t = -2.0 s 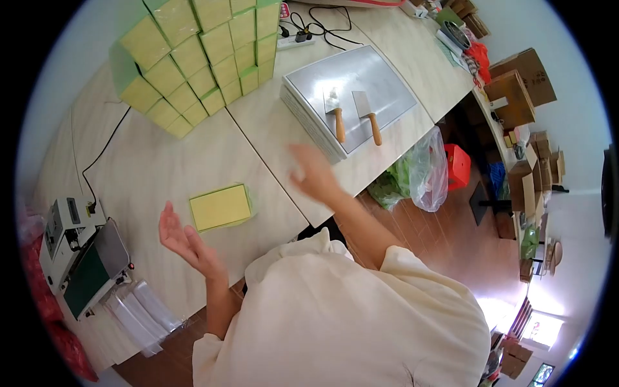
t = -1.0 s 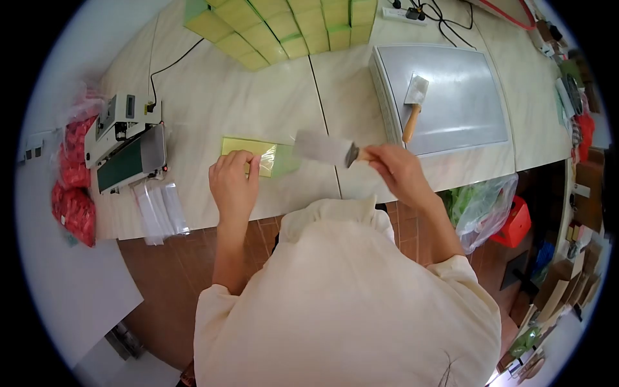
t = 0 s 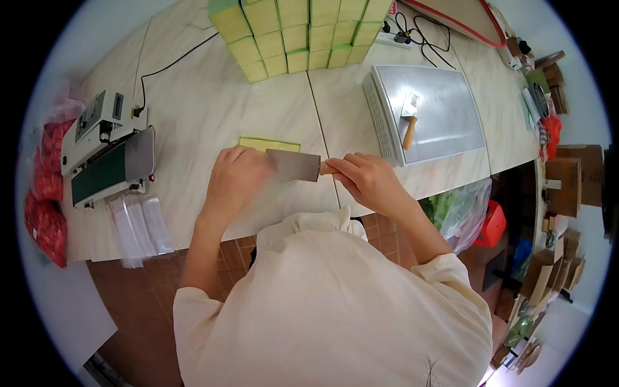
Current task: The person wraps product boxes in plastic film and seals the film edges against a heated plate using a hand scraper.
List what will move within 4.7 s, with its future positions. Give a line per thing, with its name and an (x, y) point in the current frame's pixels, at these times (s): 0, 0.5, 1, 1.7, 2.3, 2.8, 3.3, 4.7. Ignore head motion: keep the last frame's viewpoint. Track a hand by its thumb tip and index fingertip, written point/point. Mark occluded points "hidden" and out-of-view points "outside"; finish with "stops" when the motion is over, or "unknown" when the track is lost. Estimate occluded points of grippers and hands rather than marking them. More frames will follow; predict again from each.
film-wrapped yellow-green box: (270, 153) (271, 156) (273, 156) (268, 154) (271, 158) (268, 158) (273, 144) (286, 139)
wooden-handled metal scraper: (304, 166) (313, 169) (311, 182) (302, 149) (303, 153) (425, 114) (435, 128) (435, 128)
left hand: (268, 176)/(265, 171) (270, 162)/(263, 160) (270, 153)/(266, 151) (270, 144)/(268, 126) (276, 152)/(275, 152) (260, 181)/(226, 129) (281, 166)/(248, 139) (311, 158)/(299, 163)
right hand: (337, 175)/(334, 166) (350, 189)/(341, 172) (350, 193)/(344, 179) (338, 160)/(332, 150) (332, 161)/(328, 150) (439, 131)/(435, 128) (411, 140)/(420, 129) (406, 130)/(417, 131)

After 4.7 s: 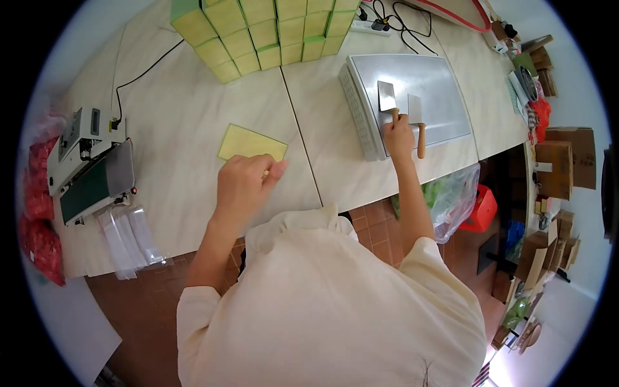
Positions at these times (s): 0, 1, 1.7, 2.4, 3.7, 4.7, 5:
film-wrapped yellow-green box: (252, 147) (255, 152) (251, 150) (241, 154) (247, 154) (252, 152) (245, 150)
wooden-handled metal scraper: (389, 104) (294, 169) (292, 160) (260, 155) (247, 169) (260, 190) (288, 132)
left hand: (280, 165)/(268, 170) (248, 152)/(247, 149) (246, 154)/(246, 151) (215, 165)/(217, 149) (249, 162)/(247, 161) (252, 149)/(246, 147) (245, 173)/(236, 168)
right hand: (385, 122)/(397, 122) (325, 186)/(328, 176) (324, 176)/(327, 166) (299, 173)/(301, 160) (288, 175)/(285, 167) (309, 190)/(309, 181) (334, 147)/(334, 141)

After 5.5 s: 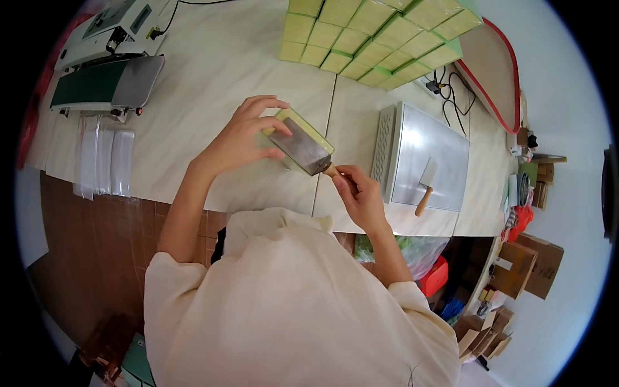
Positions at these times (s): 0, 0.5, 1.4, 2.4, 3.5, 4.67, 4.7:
wooden-handled metal scraper: (307, 152) (310, 154) (343, 183) (309, 185) (344, 188) (311, 142) (313, 144)
left hand: (278, 155)/(282, 137) (288, 140)/(280, 137) (292, 134)/(285, 131) (308, 139)/(301, 135) (256, 98)/(286, 101) stops
right hand: (334, 178)/(338, 171) (335, 178)/(336, 174) (372, 206)/(374, 200) (343, 205)/(344, 197) (365, 213)/(366, 202) (332, 169)/(337, 166) (333, 171)/(338, 168)

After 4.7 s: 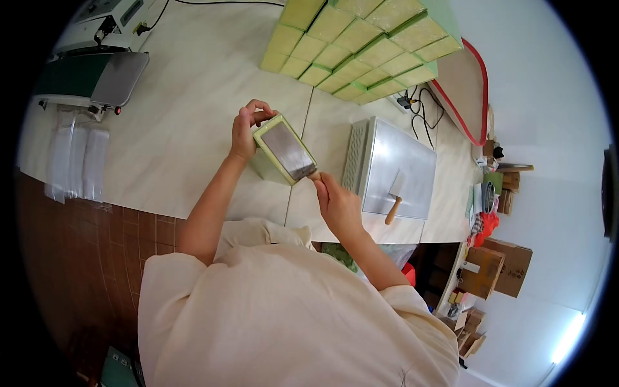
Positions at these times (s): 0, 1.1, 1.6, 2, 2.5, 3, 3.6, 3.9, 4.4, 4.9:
film-wrapped yellow-green box: (282, 151) (274, 148) (272, 146) (246, 152) (290, 168) (296, 168) (308, 175) (310, 174) (301, 172) (295, 165)
wooden-handled metal scraper: (397, 193) (397, 193) (397, 193) (397, 193) (397, 193) (397, 193) (398, 190) (394, 188) (361, 185) (321, 197)
wooden-handled metal scraper: (293, 155) (383, 173) stops
left hand: (241, 106)/(266, 114) (228, 155)/(232, 149) (243, 175)/(253, 181) (205, 147)/(229, 132) (277, 164)/(259, 111) (249, 132)/(255, 115) (313, 162)/(326, 156) (320, 143)/(310, 139) (312, 164)/(301, 159) (305, 159)/(298, 160)
right hand: (315, 182)/(319, 179) (377, 176)/(389, 177) (257, 155)/(269, 115) (282, 205)/(298, 168) (285, 197)/(323, 156) (310, 195)/(318, 195) (396, 210)/(404, 210) (392, 204)/(397, 206) (378, 212)/(380, 210) (351, 220)/(357, 215)

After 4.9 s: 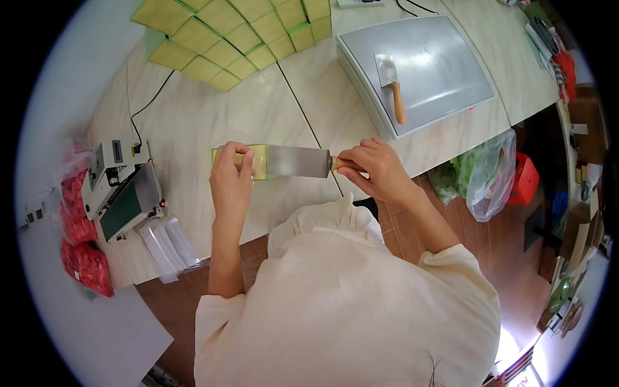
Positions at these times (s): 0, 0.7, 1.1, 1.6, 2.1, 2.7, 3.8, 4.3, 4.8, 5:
film-wrapped yellow-green box: (247, 163) (241, 164) (238, 164) (237, 164) (237, 164) (239, 164) (237, 164) (235, 165) (243, 156) (241, 150)
wooden-handled metal scraper: (309, 163) (288, 166) (270, 168) (268, 169) (270, 171) (274, 179) (257, 157) (358, 105) (428, 87) (423, 89)
left hand: (249, 152)/(246, 155) (242, 164)/(236, 155) (245, 191)/(242, 175) (241, 189)/(238, 178) (237, 170)/(230, 169) (236, 161)/(230, 159) (239, 158)/(237, 156) (219, 184)/(182, 147) (253, 175)/(223, 154) (264, 162)/(229, 165)
right hand: (340, 171)/(344, 160) (318, 172)/(322, 170) (299, 175)/(301, 168) (297, 176)/(299, 170) (302, 184)/(301, 179) (307, 187)/(308, 179) (286, 161)/(292, 158) (395, 113)/(393, 113) (427, 102)/(437, 97) (333, 134)/(333, 121)

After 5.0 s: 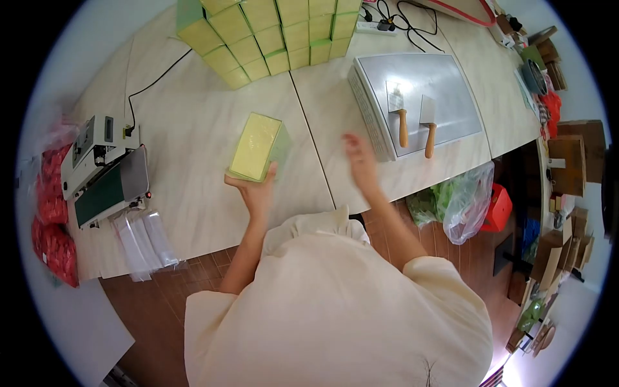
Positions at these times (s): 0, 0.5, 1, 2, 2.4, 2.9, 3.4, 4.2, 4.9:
wooden-handled metal scraper: (397, 105) (397, 105) (396, 105) (304, 174) (291, 159) (309, 163) (285, 146) (266, 161) (267, 160)
left hand: (275, 165)/(238, 162) (287, 196)/(265, 182) (264, 162)/(259, 164) (251, 153)/(246, 150) (250, 156)/(249, 155) (249, 159)/(247, 157) (239, 169)/(237, 164) (244, 181)/(236, 163) (255, 174)/(253, 169)
right hand: (345, 148)/(346, 136) (291, 129)/(278, 136) (397, 122)/(406, 123) (334, 188)/(339, 180) (321, 170)/(327, 163) (340, 174)/(345, 166) (314, 163)/(318, 156) (294, 175)/(298, 165) (294, 168)/(297, 161)

